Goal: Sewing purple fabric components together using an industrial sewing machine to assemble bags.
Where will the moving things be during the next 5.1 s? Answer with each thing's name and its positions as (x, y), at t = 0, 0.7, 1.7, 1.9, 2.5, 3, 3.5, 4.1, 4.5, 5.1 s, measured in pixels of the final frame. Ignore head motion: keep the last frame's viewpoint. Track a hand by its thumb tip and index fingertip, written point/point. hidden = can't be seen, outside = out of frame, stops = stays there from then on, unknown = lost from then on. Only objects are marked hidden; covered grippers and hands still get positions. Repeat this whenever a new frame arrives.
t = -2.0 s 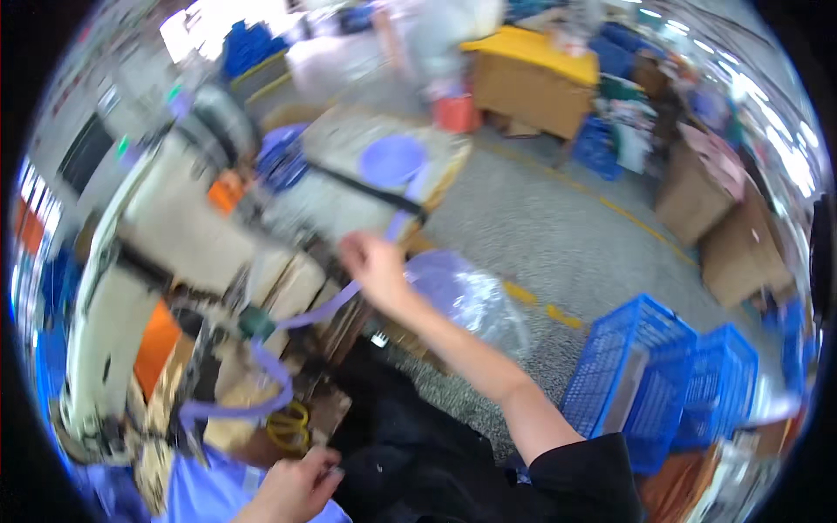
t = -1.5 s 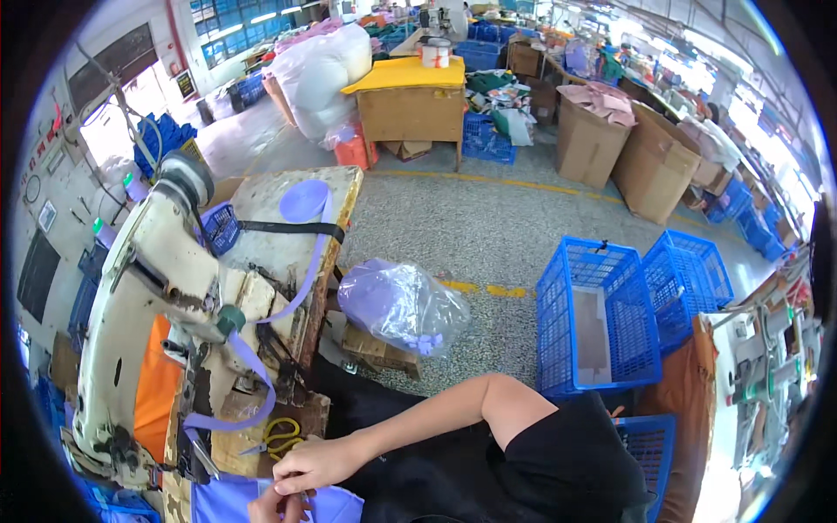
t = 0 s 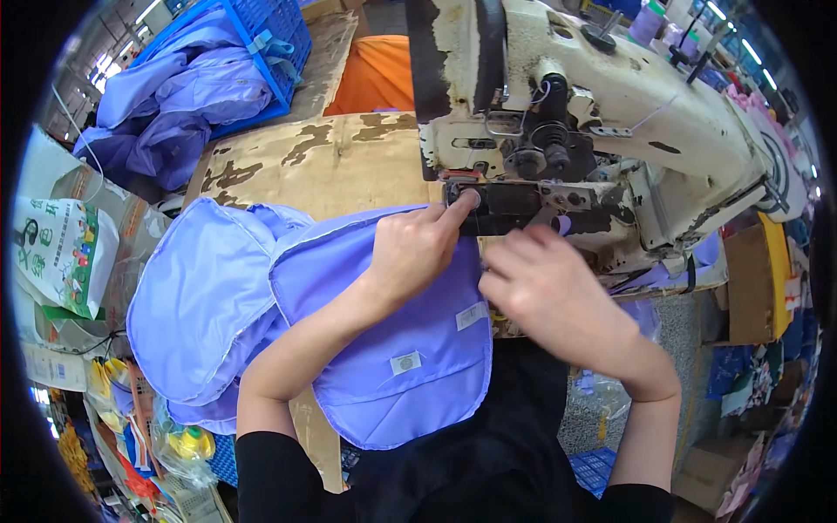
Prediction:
purple bag panel with white labels: (390, 327) (390, 327) (390, 327) (390, 327) (390, 327) (390, 327) (390, 327) (390, 327) (390, 327) (370, 332)
dark metal bobbin slide cover: (513, 203) (513, 203) (513, 203) (513, 203) (513, 203) (513, 203) (509, 197) (507, 204) (496, 208) (491, 213)
left hand: (440, 226)/(460, 196) (435, 233)/(438, 203) (435, 245)/(439, 241) (446, 253)/(451, 245) (450, 311)/(470, 316) (433, 220)/(453, 218) (362, 184)/(374, 178) (344, 182)/(357, 175) (354, 195)/(358, 174) (278, 345)/(285, 348)
right hand: (504, 286)/(505, 281) (759, 173)/(761, 169) unknown

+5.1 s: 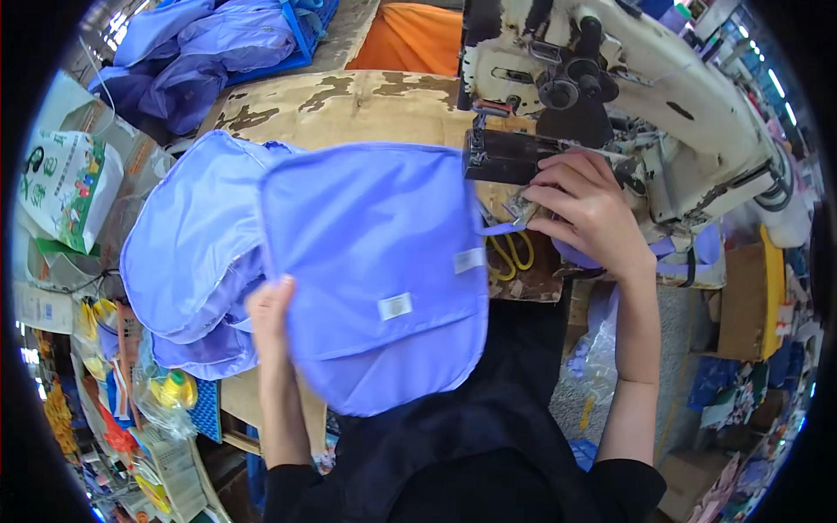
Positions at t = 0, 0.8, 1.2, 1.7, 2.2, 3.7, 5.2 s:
purple bag panel with white labels: (375, 272) (339, 196) (350, 148) (355, 159) (341, 209) (348, 140) (332, 191)
purple binding tape: (575, 254) (569, 152) (565, 150) (599, 169) (621, 209) (613, 191) (613, 191)
metal tape binder guide: (522, 208) (514, 148) stops
left hand: (277, 281)/(284, 286) (230, 131)/(242, 104) (262, 76)/(277, 54) (252, 57)/(268, 38) (237, 98)/(253, 76) (242, 83)/(263, 87) (295, 78)/(284, 84)
right hand: (536, 219)/(533, 189) (577, 162)/(580, 151) (575, 162)/(577, 159) (624, 204)/(622, 210) (671, 282)/(666, 284) (479, 168)/(476, 201) (472, 205)/(472, 238)

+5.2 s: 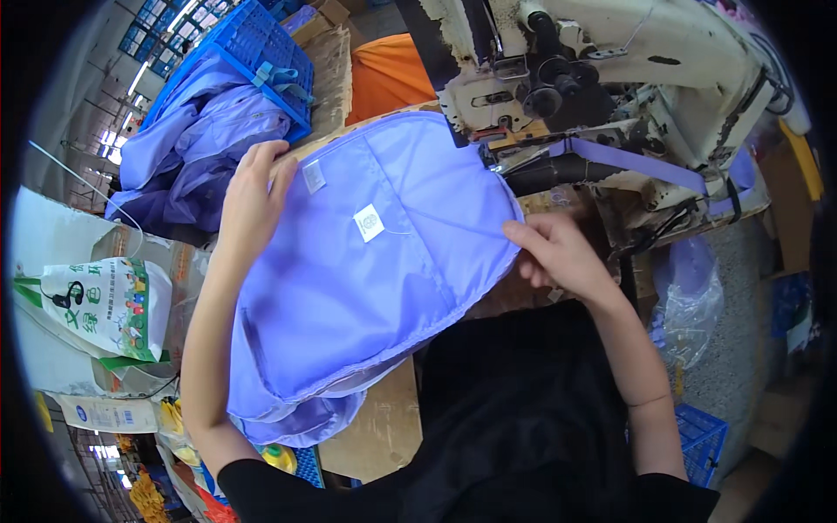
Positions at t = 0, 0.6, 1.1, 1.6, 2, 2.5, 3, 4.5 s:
purple bag panel with white labels: (373, 255) (354, 222) (343, 243) (372, 284) (397, 262) (388, 220) (372, 184) (387, 243)
left hand: (298, 165)/(290, 172) (285, 134)/(263, 155) (244, 190)/(234, 214) (255, 265)/(264, 262) (265, 259)/(280, 254) (267, 211)/(280, 214) (261, 168)/(273, 173) (428, 347)/(381, 326)
right hand: (505, 228)/(516, 258) (498, 200)/(491, 224) (489, 204)/(492, 231) (500, 189)/(499, 211) (498, 199)/(502, 216) (503, 196)/(506, 215) (503, 197)/(507, 225) (515, 205)/(515, 226)

